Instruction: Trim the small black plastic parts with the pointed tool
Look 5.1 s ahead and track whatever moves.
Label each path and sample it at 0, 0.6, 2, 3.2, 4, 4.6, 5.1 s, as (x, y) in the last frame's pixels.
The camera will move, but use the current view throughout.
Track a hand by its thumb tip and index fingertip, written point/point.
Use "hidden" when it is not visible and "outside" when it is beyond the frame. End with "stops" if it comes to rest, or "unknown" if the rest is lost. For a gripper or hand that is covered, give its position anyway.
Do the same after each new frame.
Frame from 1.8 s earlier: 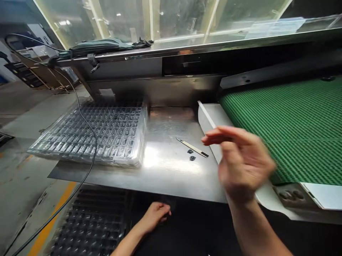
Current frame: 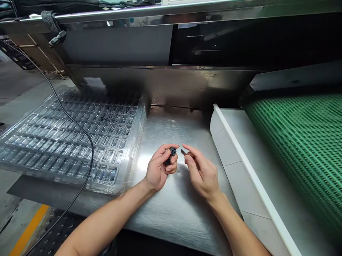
slim cream-handled utility knife: (188, 156) (182, 161) (183, 160) (193, 158) (205, 164) (232, 163) (224, 153)
small black plastic part: (173, 151) (176, 155) (174, 155) (172, 154) (176, 161) (201, 174) (201, 174)
left hand: (171, 150)/(177, 147) (174, 153)/(181, 152) (175, 152)/(179, 153) (172, 150)/(178, 151) (177, 156)/(181, 157) (182, 162)/(182, 160) (200, 184)/(196, 181)
right hand: (187, 157)/(183, 146) (182, 159)/(176, 148) (183, 159)/(175, 149) (191, 155)/(183, 147) (193, 152)/(193, 157) (231, 151)/(225, 150) (217, 147)/(218, 142)

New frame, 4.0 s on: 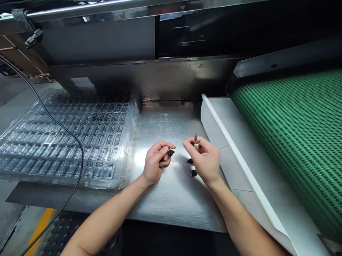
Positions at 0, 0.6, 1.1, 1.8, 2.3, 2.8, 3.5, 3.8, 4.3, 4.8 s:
slim cream-handled utility knife: (196, 151) (218, 146) (213, 138) (191, 140) (185, 143) (185, 151) (178, 156) (192, 145) (189, 148) (184, 148)
small black plastic part: (170, 152) (195, 162) (195, 162) hidden hidden hidden hidden hidden hidden hidden
small black plastic part: (190, 161) (190, 161) (197, 171) (155, 159) (153, 160) (151, 158) (157, 157) (168, 152) (169, 153) (160, 147)
left hand: (169, 146)/(173, 148) (175, 152)/(176, 150) (194, 170)/(191, 168) (163, 141)/(158, 146) (164, 142)/(160, 147) (159, 141)/(157, 145) (160, 143)/(160, 145) (159, 140)/(160, 147) (171, 147)/(178, 142) (162, 141)/(168, 139)
right hand: (184, 141)/(185, 146) (216, 136)/(212, 136) (205, 134)/(207, 130) (194, 133)/(184, 126) (184, 138)/(181, 127) (178, 144)/(176, 132) (165, 156)/(167, 155) (178, 147)/(177, 147) (176, 146)/(176, 149) (183, 144)/(177, 138)

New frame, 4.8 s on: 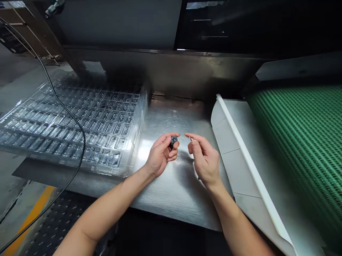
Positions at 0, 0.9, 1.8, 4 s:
slim cream-handled utility knife: (193, 146) (185, 147) (194, 146) hidden
left hand: (172, 136)/(178, 135) (174, 138)/(177, 135) (168, 134)/(171, 135) outside
right hand: (193, 141)/(187, 135) (183, 146)/(180, 136) (189, 143)/(190, 131) (177, 141)/(178, 142)

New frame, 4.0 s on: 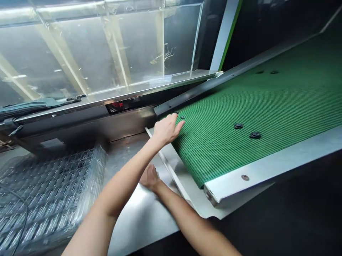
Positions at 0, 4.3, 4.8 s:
left hand: (183, 122)/(176, 119) (239, 129)/(230, 128) (232, 134)/(220, 134)

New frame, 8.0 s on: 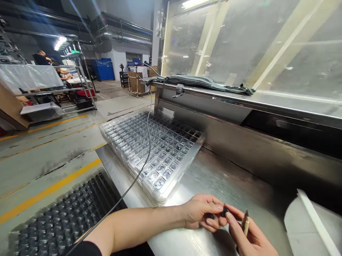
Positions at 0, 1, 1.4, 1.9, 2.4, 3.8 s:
slim cream-handled utility knife: (245, 229) (241, 228) (239, 226) (235, 222) (236, 223) (246, 230)
small black plastic part: (224, 212) (223, 211) (218, 201) (223, 202) (222, 202) (224, 205)
small black plastic part: (209, 216) (209, 215) (207, 209) (210, 210) (210, 211) (211, 214)
left hand: (227, 212)/(224, 212) (227, 209)/(222, 207) (220, 197)/(216, 196) (224, 200)/(220, 197) (223, 200)/(221, 199) (225, 204)/(222, 203)
right hand: (227, 212)/(227, 207) (227, 214)/(223, 205) (244, 218)/(236, 205) (230, 216)/(231, 199) (228, 216)/(228, 198) (234, 215)/(230, 218)

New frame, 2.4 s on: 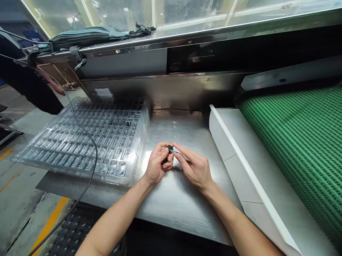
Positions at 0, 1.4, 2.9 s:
slim cream-handled utility knife: (182, 156) (190, 155) (191, 156)
small black plastic part: (170, 149) (172, 150) (177, 154)
left hand: (169, 148)/(170, 147) (171, 149)/(173, 148) (175, 153)/(182, 149)
right hand: (177, 155)/(173, 143) (180, 151)/(181, 154) (179, 151)/(184, 160)

